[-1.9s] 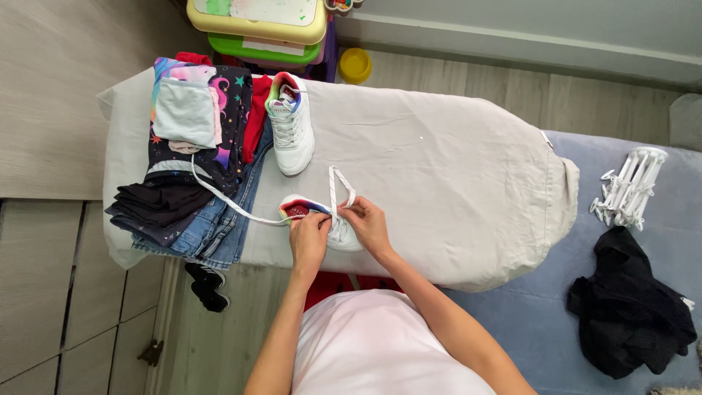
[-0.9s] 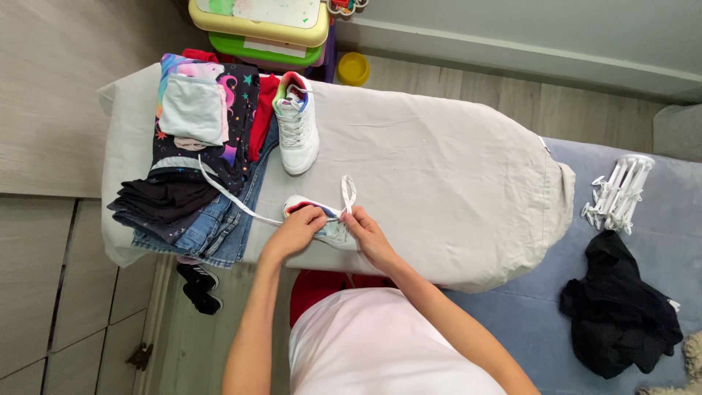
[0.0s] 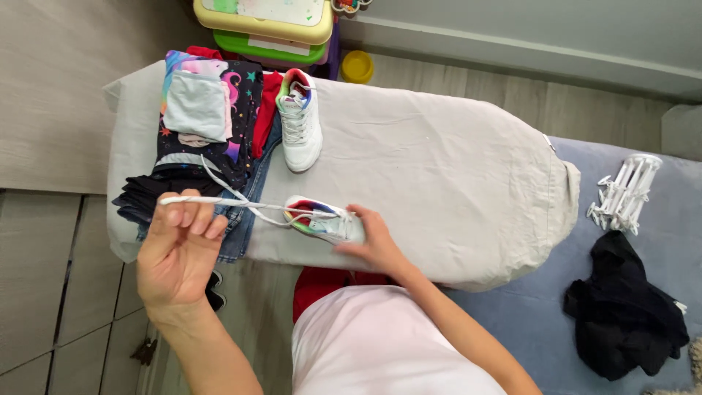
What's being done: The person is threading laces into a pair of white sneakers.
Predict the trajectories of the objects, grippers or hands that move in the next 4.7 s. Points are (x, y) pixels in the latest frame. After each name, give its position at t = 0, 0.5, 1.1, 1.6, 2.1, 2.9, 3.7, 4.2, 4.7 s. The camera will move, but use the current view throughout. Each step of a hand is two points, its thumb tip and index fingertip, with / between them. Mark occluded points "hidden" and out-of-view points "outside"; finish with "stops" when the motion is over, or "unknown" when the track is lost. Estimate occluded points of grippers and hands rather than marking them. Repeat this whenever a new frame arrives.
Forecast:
white sneaker with rainbow collar: (326, 222) (322, 221) (328, 208) (328, 208) (333, 208) (333, 203) (321, 210) (333, 215) (326, 195)
white shoelace: (269, 207) (247, 239) (340, 244) (333, 228) (368, 202) (345, 204) (331, 212) (343, 201) (333, 212)
left hand: (161, 210)/(169, 230) (106, 284)/(122, 306) (316, 340)/(321, 341) (334, 250)/(332, 259) (322, 198)/(306, 203) (331, 200)/(328, 204) (323, 218)/(314, 201) (334, 213)/(330, 214) (309, 201)/(322, 196)
right hand: (340, 248)/(351, 207) (332, 233)/(332, 202) (341, 300)/(331, 246) (349, 276)/(345, 265) (409, 180)/(407, 170) (347, 195)/(342, 193) (331, 215)/(332, 211) (339, 220)/(344, 216) (365, 250)/(369, 251)

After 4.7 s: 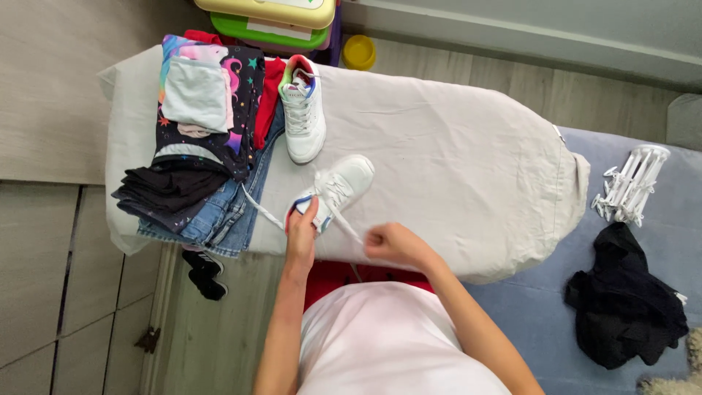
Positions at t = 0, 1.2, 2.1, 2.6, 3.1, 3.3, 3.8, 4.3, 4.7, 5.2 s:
white sneaker with rainbow collar: (332, 194) (368, 190) (361, 193) (356, 209) (351, 213) (349, 217) (352, 209) (365, 209) (352, 201) (363, 202)
white shoelace: (338, 211) (373, 213) (357, 221) (378, 214) (369, 219) (363, 220) (355, 223) (375, 230) (409, 216) (382, 225)
left hand: (315, 199)/(327, 194) (345, 218)/(351, 201) (349, 231)/(352, 211) (364, 238)/(360, 224) (354, 243)/(351, 233) (349, 247)/(351, 226) (331, 234)/(336, 209) (357, 229)/(359, 210) (352, 219)/(349, 200) (362, 219)/(360, 203)
right hand: (371, 250)/(374, 250) (400, 245)/(393, 233) (358, 270)/(365, 251) (390, 242)/(377, 230) (366, 252)/(364, 246) (370, 260)/(364, 258) (385, 258)/(369, 253) (383, 259)/(382, 253) (543, 174)/(511, 157) (420, 213)/(417, 210)

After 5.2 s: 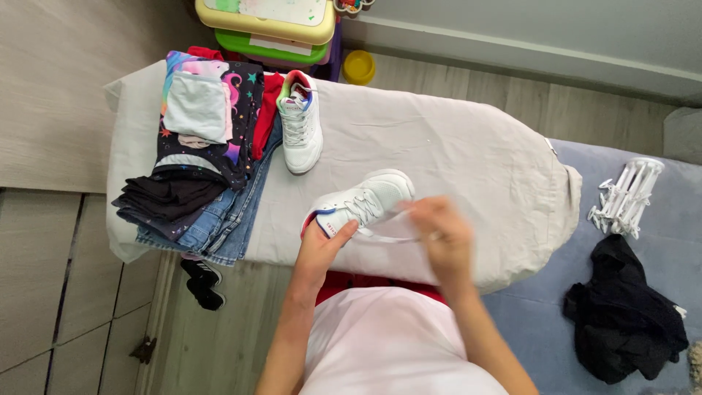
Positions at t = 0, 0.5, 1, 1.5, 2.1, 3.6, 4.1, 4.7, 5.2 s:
white sneaker with rainbow collar: (358, 206) (366, 205) (372, 203) (364, 207) (367, 212) (384, 250) (383, 268) (377, 253) (354, 218)
white shoelace: (376, 228) (375, 221) (377, 220) (376, 223) (386, 224) (389, 245) (426, 190) (379, 240) (364, 221)
left hand: (356, 223)/(355, 207) (361, 223)/(361, 214) (358, 226)/(362, 220) (363, 231)/(363, 229) (376, 234)/(381, 243) (360, 241)/(358, 250) (359, 243)/(352, 255) (360, 238)/(362, 241) (352, 211)/(353, 201)
right hand: (413, 217)/(410, 213) (381, 238)/(387, 235) (382, 239)/(388, 233) (384, 244)/(389, 241) (387, 248)/(395, 240) (426, 193)/(423, 193) (542, 36)/(539, 38) (399, 229)/(384, 210) (369, 221)/(369, 220)

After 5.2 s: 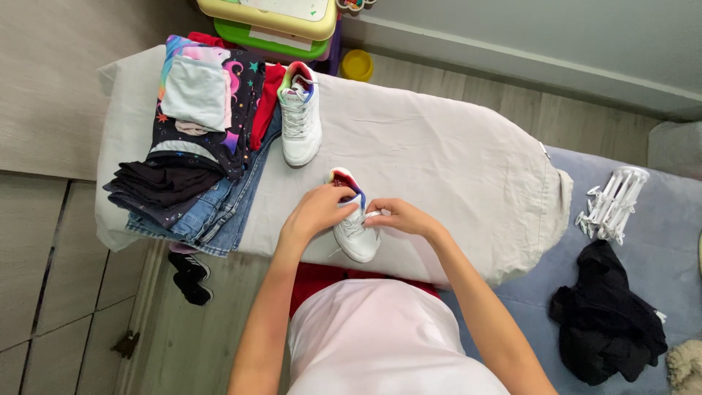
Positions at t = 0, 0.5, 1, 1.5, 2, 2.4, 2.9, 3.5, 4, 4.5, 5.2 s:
white shoelace: (362, 221) (365, 216) (350, 209) (351, 206) (360, 214) (350, 223) (350, 223) (350, 223) (350, 223) (354, 216) (382, 205)
left hand: (351, 210)/(352, 200) (345, 217)/(340, 198) (317, 216)/(320, 228) (311, 200)/(314, 218) (336, 213)/(333, 201) (357, 208)/(348, 206) (350, 200)/(345, 204) (344, 206)/(345, 199) (340, 210)/(342, 198) (335, 221)/(333, 224) (340, 210)/(330, 184)
right hand: (367, 221)/(367, 220) (376, 200)/(373, 211) (378, 190)/(369, 197) (384, 186)/(381, 194) (376, 196)/(376, 196) (344, 238)/(371, 192) (341, 238)/(358, 200) (352, 225)/(360, 201) (358, 224)/(366, 201) (372, 202)/(372, 202) (438, 186)/(441, 185)

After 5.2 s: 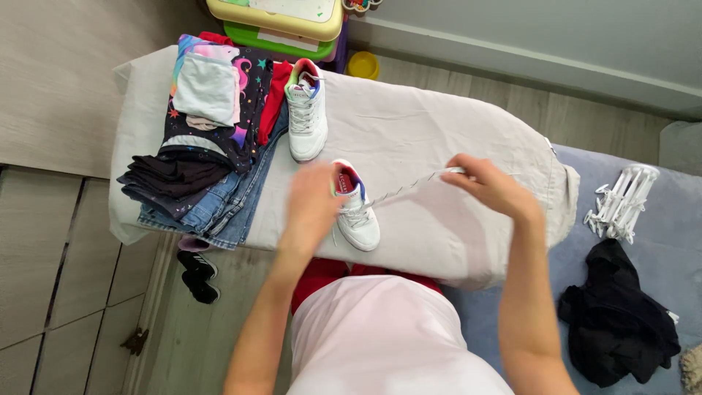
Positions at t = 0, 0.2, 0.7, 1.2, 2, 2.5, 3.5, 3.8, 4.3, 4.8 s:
white sneaker with rainbow collar: (354, 206) (354, 206) (354, 206) (359, 209) (360, 212) (359, 208) (345, 211) (345, 211) (340, 210) (337, 210)
white shoelace: (389, 195) (422, 182) (402, 198) (379, 199) (375, 202) (375, 198) (360, 202) (357, 207) (326, 197) (315, 202)
left hand: (348, 202)/(338, 176) (401, 196)/(399, 194) (412, 184)/(409, 178) (359, 205)/(356, 199) (365, 205)/(365, 200) (366, 202)/(365, 199) (335, 191)/(333, 191) (334, 191)/(331, 195) (246, 180)/(252, 182) (262, 182)/(245, 167)
right hand: (444, 178)/(447, 177) (485, 166)/(485, 157) (392, 209)/(385, 208) (382, 205)/(379, 202) (376, 205)/(375, 205) (376, 206)/(373, 204) (365, 215)/(364, 204) (347, 232)/(361, 199) stops

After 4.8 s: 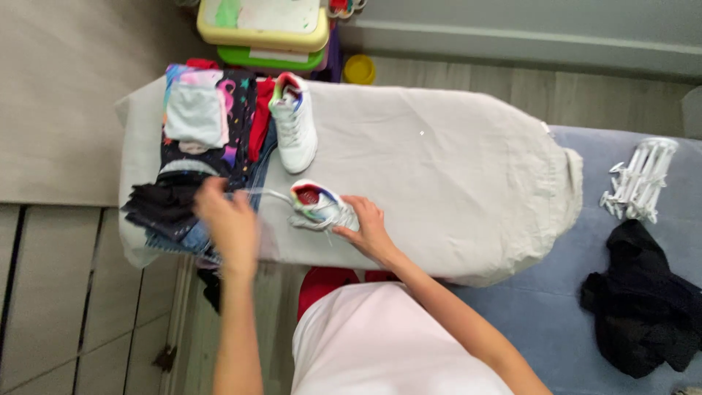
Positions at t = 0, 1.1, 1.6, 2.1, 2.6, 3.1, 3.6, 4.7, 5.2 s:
white sneaker with rainbow collar: (328, 211) (334, 212) (328, 209) (328, 206) (323, 205) (332, 189) (331, 186) (347, 187) (348, 186)
white shoelace: (296, 205) (339, 216) (333, 213) (331, 212) (324, 209) (338, 185) (337, 198) (356, 194) (355, 193)
left hand: (241, 191)/(223, 179) (333, 203)/(325, 213) (326, 217)/(316, 216) (313, 210)/(308, 210) (302, 196)/(296, 197) (325, 218)/(319, 210) (322, 205)/(318, 188) (348, 203)/(349, 195) (348, 201)/(351, 196)
right hand: (335, 227)/(343, 196) (340, 204)/(338, 209) (336, 225)/(340, 205) (337, 225)/(342, 198) (336, 223)/(344, 196) (368, 188)/(361, 169) (342, 214)/(335, 219) (368, 202)/(367, 199) (364, 196)/(364, 195)

